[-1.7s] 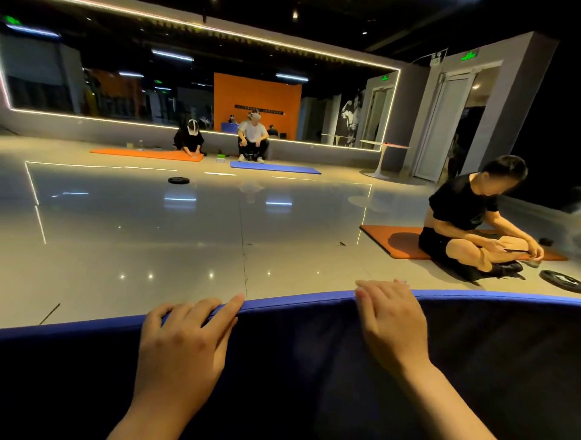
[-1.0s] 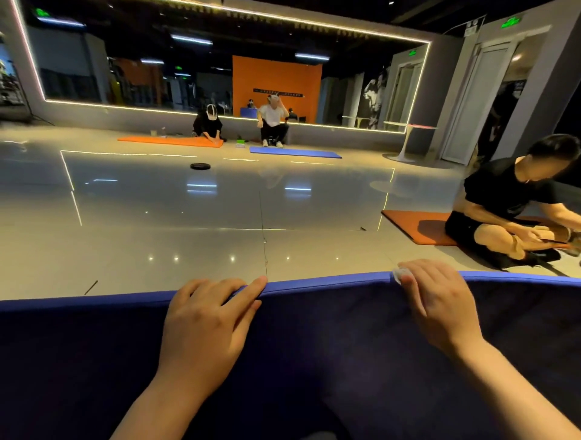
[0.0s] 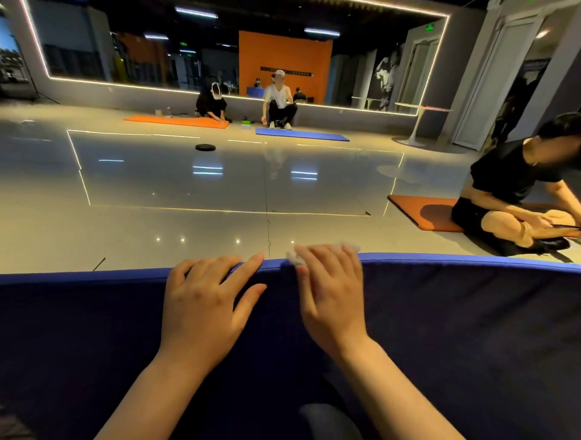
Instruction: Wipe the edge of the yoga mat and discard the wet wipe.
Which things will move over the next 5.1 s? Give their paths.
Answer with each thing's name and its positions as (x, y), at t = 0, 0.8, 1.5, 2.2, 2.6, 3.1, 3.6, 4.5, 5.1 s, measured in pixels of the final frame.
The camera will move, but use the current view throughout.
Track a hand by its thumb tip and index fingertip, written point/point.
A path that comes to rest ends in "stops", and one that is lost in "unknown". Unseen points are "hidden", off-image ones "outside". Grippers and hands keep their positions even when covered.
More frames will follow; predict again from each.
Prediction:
blue yoga mat: (304, 363) (335, 342) (360, 341) (314, 352) (309, 365) (343, 349) (306, 362) (291, 369) (294, 373)
white wet wipe: (298, 257) (240, 260) (264, 254) (318, 251) (279, 261) (238, 267) (353, 258) (298, 261) (366, 261)
left hand: (253, 285)/(251, 262) (202, 282)/(177, 263) (203, 279)/(176, 266) (205, 282)/(177, 264) (190, 280)/(172, 262) (187, 282)/(177, 266) (182, 291)/(176, 266) (178, 293)/(176, 265) (173, 296)/(172, 266)
right hand: (305, 260)/(300, 250) (248, 261)/(247, 258) (271, 250)/(268, 261) (326, 249)/(318, 260) (294, 268)/(290, 260) (239, 269)/(240, 268) (358, 259)/(347, 258) (303, 261)/(298, 259) (368, 267)/(365, 255)

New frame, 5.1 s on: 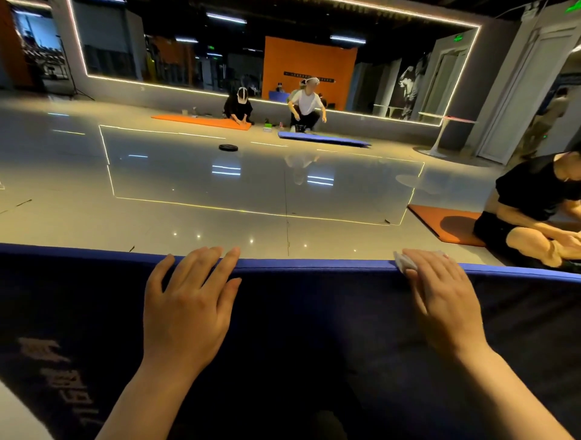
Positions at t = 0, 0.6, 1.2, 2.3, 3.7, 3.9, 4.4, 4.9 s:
blue yoga mat: (336, 358) (324, 361) (360, 350) (311, 362) (265, 376) (299, 363) (327, 363) (270, 364)
white wet wipe: (404, 261) (319, 264) (249, 266) (332, 261) (263, 257) (172, 271) (249, 270) (276, 261)
left hand: (230, 278)/(226, 251) (223, 286)/(224, 255) (214, 290)/(219, 255) (205, 292)/(210, 257) (140, 278)/(128, 256) (139, 285)/(119, 264) (135, 298)/(120, 275) (141, 300)/(122, 274)
right hand: (407, 266)/(402, 255) (331, 264)/(328, 251) (255, 267)/(251, 259) (340, 258)/(333, 254) (260, 258)/(267, 248) (167, 280)/(180, 260) (242, 279)/(248, 260) (284, 265)/(281, 251)

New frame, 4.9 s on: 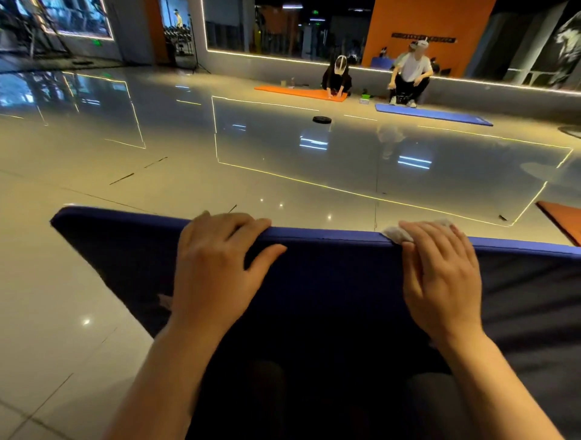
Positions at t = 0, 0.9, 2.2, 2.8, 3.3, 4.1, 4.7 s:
blue yoga mat: (386, 331) (349, 324) (365, 323) (386, 311) (385, 312) (310, 302) (286, 318)
white wet wipe: (398, 234) (344, 238) (331, 235) (239, 243) (267, 236) (120, 245) (123, 272)
left hand: (279, 245)/(262, 221) (185, 241)/(181, 222) (195, 242)/(190, 222) (199, 246)/(195, 226) (207, 244)/(205, 225) (103, 267)/(88, 250) (37, 306)/(18, 294)
right hand: (409, 239)/(403, 225) (357, 244)/(354, 224) (347, 239)/(342, 221) (252, 253)/(248, 227) (280, 237)/(278, 221) (145, 254)/(142, 224) (148, 288)/(146, 259)

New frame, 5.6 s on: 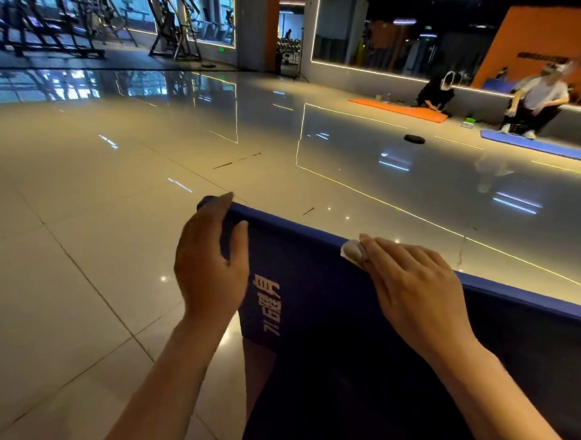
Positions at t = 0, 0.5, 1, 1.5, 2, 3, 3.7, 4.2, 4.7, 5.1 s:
blue yoga mat: (399, 358) (534, 396) (580, 381) (576, 256) outside (563, 435) outside outside outside outside
white wet wipe: (355, 251) (580, 301) outside outside (484, 373) (433, 374) (469, 373) (468, 368) (448, 336) (476, 430)
left hand: (244, 223)/(232, 196) (349, 237)/(345, 214) (367, 209)/(362, 192) (302, 181)/(294, 170) (296, 224)/(298, 212) (375, 293)/(367, 258) (392, 294)/(379, 256) outside/(462, 379) outside/(452, 424) outside
right hand: (375, 265)/(372, 237) outside outside outside (474, 376)/(496, 376) (436, 385)/(446, 379) (463, 369)/(457, 364) (479, 381)/(452, 364) (456, 339)/(443, 319) (489, 432)/(454, 411)

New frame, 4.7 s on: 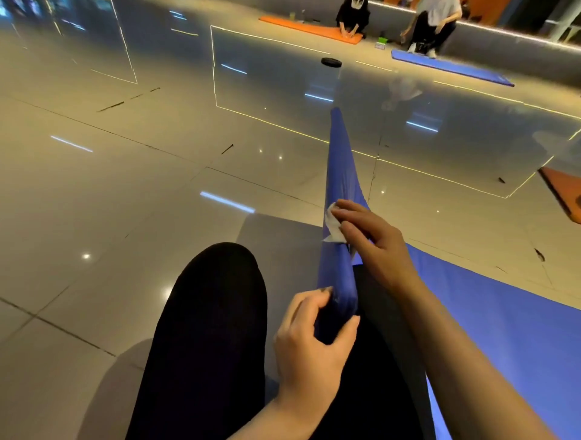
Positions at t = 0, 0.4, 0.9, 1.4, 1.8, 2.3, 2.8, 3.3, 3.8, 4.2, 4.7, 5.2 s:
blue yoga mat: (499, 345) (480, 333) (497, 323) (480, 329) (485, 328) (504, 301) (481, 329) (519, 323) (499, 343) (533, 319) (500, 362) (532, 324)
white wet wipe: (334, 224) (349, 291) (327, 211) (329, 271) (319, 258) (333, 194) (336, 254) (356, 199) (321, 266) (358, 193) (368, 217) (369, 219)
left hand: (355, 317)/(338, 294) (375, 328)/(348, 304) (347, 329)/(332, 309) (352, 333)/(338, 314) (331, 324)/(324, 305) (352, 356)/(341, 333) (341, 292)/(311, 253) (327, 337)/(324, 320) (322, 336)/(319, 320) (329, 364)/(329, 342) (333, 376)/(334, 353) (331, 372)/(332, 353)
right hand: (341, 225)/(329, 211) (357, 288)/(335, 282) (329, 201)/(317, 194) (328, 258)/(312, 251) (324, 255)/(309, 248) (337, 191)/(326, 185) (338, 248)/(336, 251) (360, 196)/(353, 196) (327, 272)/(318, 273) (363, 192)/(355, 201) (378, 195)/(368, 189) (377, 221)/(367, 197)

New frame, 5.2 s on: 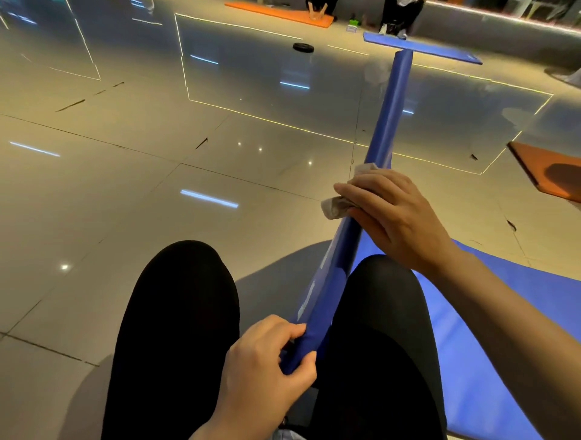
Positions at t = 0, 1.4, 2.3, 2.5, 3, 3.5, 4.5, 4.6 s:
blue yoga mat: (499, 290) (405, 247) (420, 253) (440, 245) (454, 252) (509, 253) (501, 237) (476, 255)
white wet wipe: (341, 201) (337, 171) (344, 174) (387, 115) (387, 110) (327, 216) (351, 130) (318, 165)
left hand: (314, 357)/(314, 338) (220, 223)/(230, 218) (308, 234)/(303, 224) (306, 243)/(303, 233) (290, 244)/(289, 235) (298, 254)/(299, 244) (296, 228)/(292, 182) (317, 224)/(316, 172)
right hand: (349, 203)/(338, 179) (348, 178)/(358, 168) (362, 170)/(352, 152) (402, 105)/(400, 92) (403, 103)/(401, 101) (353, 207)/(333, 190) (366, 122)/(344, 139) (333, 161)/(315, 172)

